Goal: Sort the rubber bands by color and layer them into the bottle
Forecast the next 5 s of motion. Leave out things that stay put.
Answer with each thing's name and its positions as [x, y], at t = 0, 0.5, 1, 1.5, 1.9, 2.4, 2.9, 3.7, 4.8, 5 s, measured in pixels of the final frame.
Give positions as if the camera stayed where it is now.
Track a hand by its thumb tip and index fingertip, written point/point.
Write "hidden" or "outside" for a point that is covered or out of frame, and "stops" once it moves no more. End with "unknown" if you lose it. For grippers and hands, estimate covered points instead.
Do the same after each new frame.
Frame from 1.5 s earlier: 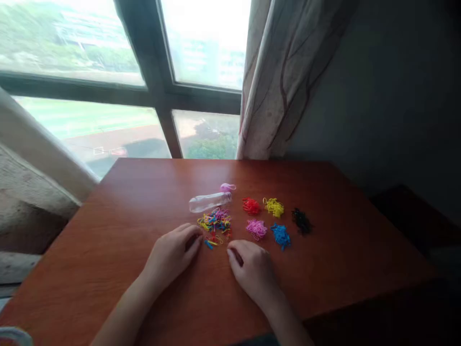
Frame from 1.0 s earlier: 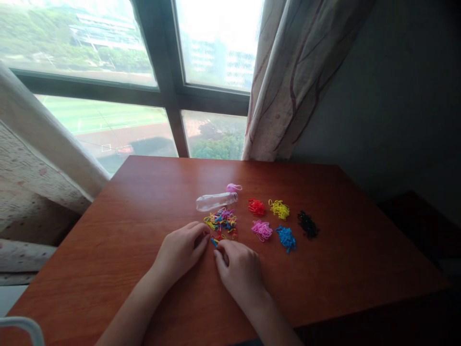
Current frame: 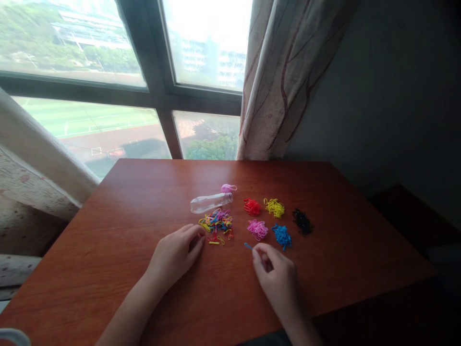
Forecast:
blue rubber band: [248, 246] [284, 241] hidden hidden hidden hidden hidden hidden hidden hidden
red rubber band: [213, 238] [213, 238] [213, 238] [213, 238] [213, 238] [212, 241] [214, 242] [215, 242] [252, 204] hidden
left hand: [202, 239]/[204, 241] [202, 239]/[204, 240] [202, 241]/[207, 242] [203, 241]/[208, 241] [203, 241]/[209, 240] [205, 241]/[210, 242] [208, 246]/[212, 247] [208, 246]/[212, 246] [248, 206]/[249, 206] [244, 206]/[244, 209]
right hand: [258, 252]/[254, 256] [290, 243]/[290, 245] [259, 248]/[255, 252] [233, 251]/[229, 256] stops

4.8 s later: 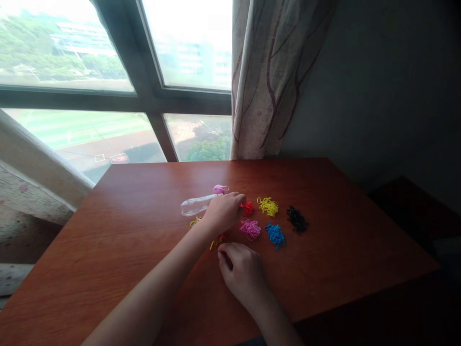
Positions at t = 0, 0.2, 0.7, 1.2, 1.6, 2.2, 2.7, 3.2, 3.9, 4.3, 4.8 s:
yellow rubber band: [212, 246] [212, 246] [212, 246] [212, 246] [213, 242] [213, 245] [269, 211] [268, 202] hidden hidden hidden
left hand: [241, 207]/[242, 207] [237, 207]/[237, 209] [222, 220]/[223, 222] [196, 239]/[201, 239] [194, 239]/[198, 240] [196, 240]/[200, 241] [196, 240]/[199, 243] [196, 241]/[200, 242] [196, 241]/[200, 243] [197, 242]/[202, 243] [198, 249]/[204, 251]
right hand: [225, 254]/[219, 257] [225, 255]/[219, 258] [224, 256]/[219, 259] [218, 256]/[219, 259] [218, 249]/[217, 253] [220, 250]/[217, 256] [275, 210]/[276, 214] [274, 200]/[274, 204] [231, 244]/[228, 248] [229, 246]/[226, 251] [229, 246]/[226, 251]

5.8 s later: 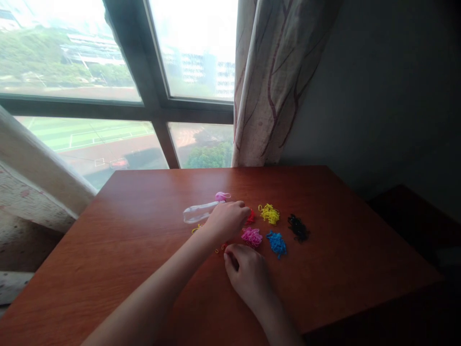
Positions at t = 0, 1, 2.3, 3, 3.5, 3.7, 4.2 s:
yellow rubber band: hidden [215, 250] [274, 212] hidden hidden hidden hidden
left hand: [243, 217]/[242, 219] [200, 250]/[205, 252] [198, 250]/[203, 255] [198, 251]/[204, 254] [189, 238]/[191, 235] [192, 240]/[197, 227] [195, 254]/[212, 240]
right hand: [231, 256]/[227, 260] [222, 257]/[217, 256] [279, 209]/[278, 212] [265, 217]/[265, 219] [232, 247]/[228, 233] [226, 238]/[223, 220] [226, 254]/[214, 235]

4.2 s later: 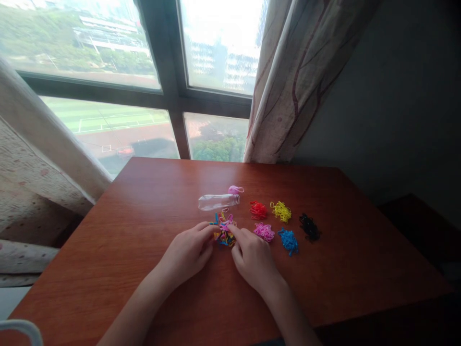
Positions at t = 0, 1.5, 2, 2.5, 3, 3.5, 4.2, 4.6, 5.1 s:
red rubber band: hidden hidden hidden [234, 253] [234, 252] [234, 228] [257, 205] hidden hidden
left hand: [209, 242]/[225, 231] [215, 247]/[226, 243] [224, 249]/[230, 248] [227, 254]/[231, 255] [227, 254]/[232, 254] [233, 235]/[235, 233] [253, 205]/[251, 208] [253, 205]/[249, 207] [227, 217]/[229, 216]
right hand: [239, 245]/[227, 226] [244, 255]/[241, 259] [243, 256]/[239, 258] [243, 257]/[239, 260] [243, 256]/[238, 258] [242, 256]/[238, 259] [242, 254]/[235, 250] [241, 256]/[234, 250] [240, 257]/[232, 254]

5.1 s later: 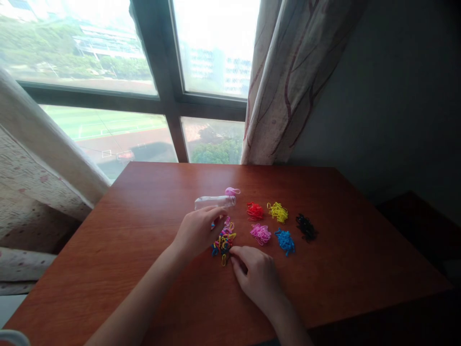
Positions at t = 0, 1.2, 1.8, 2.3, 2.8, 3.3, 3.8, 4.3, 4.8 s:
black rubber band: [227, 251] [313, 231] [313, 232] hidden hidden hidden hidden hidden hidden
left hand: [223, 220]/[225, 218] [216, 226]/[219, 226] [213, 226]/[218, 226] [211, 263]/[215, 264] [217, 265]/[214, 268] [211, 263]/[216, 266] [204, 255]/[206, 252] [203, 254]/[207, 249] [209, 260]/[214, 259]
right hand: [236, 259]/[229, 256] [319, 232]/[318, 234] [318, 234]/[316, 234] [253, 259]/[246, 261] [241, 259]/[235, 264] [240, 258]/[235, 262] stops

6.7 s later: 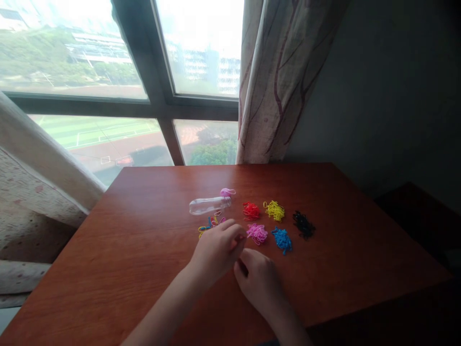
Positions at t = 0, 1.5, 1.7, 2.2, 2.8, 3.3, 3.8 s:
yellow rubber band: hidden [218, 263] [218, 263] [221, 262] [274, 219] [277, 211] hidden
left hand: [241, 238]/[242, 242] [201, 256]/[206, 255] stops
right hand: [240, 261]/[237, 267] [229, 265]/[225, 268] [229, 264]/[225, 268] [231, 262]/[227, 267] [280, 222]/[278, 223] [282, 209]/[280, 209] [252, 239]/[247, 240]

